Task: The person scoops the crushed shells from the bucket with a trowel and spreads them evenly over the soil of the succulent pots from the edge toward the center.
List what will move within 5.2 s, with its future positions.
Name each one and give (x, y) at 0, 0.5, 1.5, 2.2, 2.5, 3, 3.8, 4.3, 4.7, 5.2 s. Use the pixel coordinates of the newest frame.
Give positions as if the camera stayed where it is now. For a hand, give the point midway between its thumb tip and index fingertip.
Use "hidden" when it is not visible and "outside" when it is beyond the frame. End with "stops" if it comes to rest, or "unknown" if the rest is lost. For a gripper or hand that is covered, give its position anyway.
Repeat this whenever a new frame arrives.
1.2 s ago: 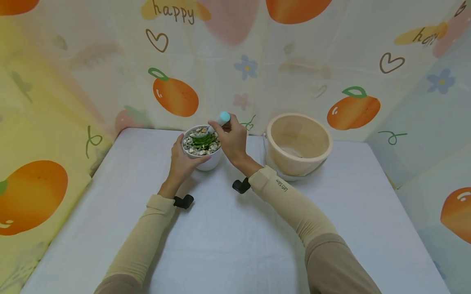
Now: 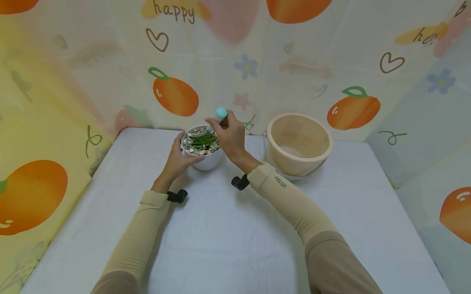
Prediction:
light blue garden trowel: (210, 127) (214, 125) (227, 123) (234, 125) (237, 124) (246, 124) (262, 125) (275, 124) (289, 118) (306, 115)
right hand: (208, 118) (211, 114) (227, 109) (237, 112) (241, 112) (250, 113) (269, 114) (284, 113) (301, 106) (318, 102)

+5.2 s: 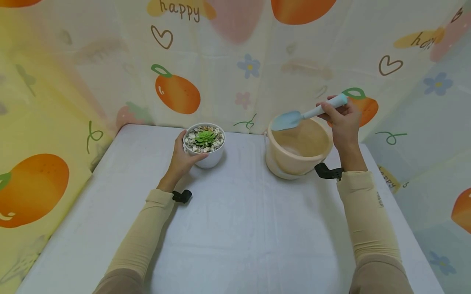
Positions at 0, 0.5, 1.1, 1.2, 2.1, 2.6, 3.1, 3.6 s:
light blue garden trowel: (308, 114) (310, 119) (302, 129) (301, 129) (292, 137) (295, 138) (299, 141) (301, 142)
right hand: (319, 102) (318, 104) (305, 116) (304, 117) (293, 127) (299, 128) (304, 124) (307, 125)

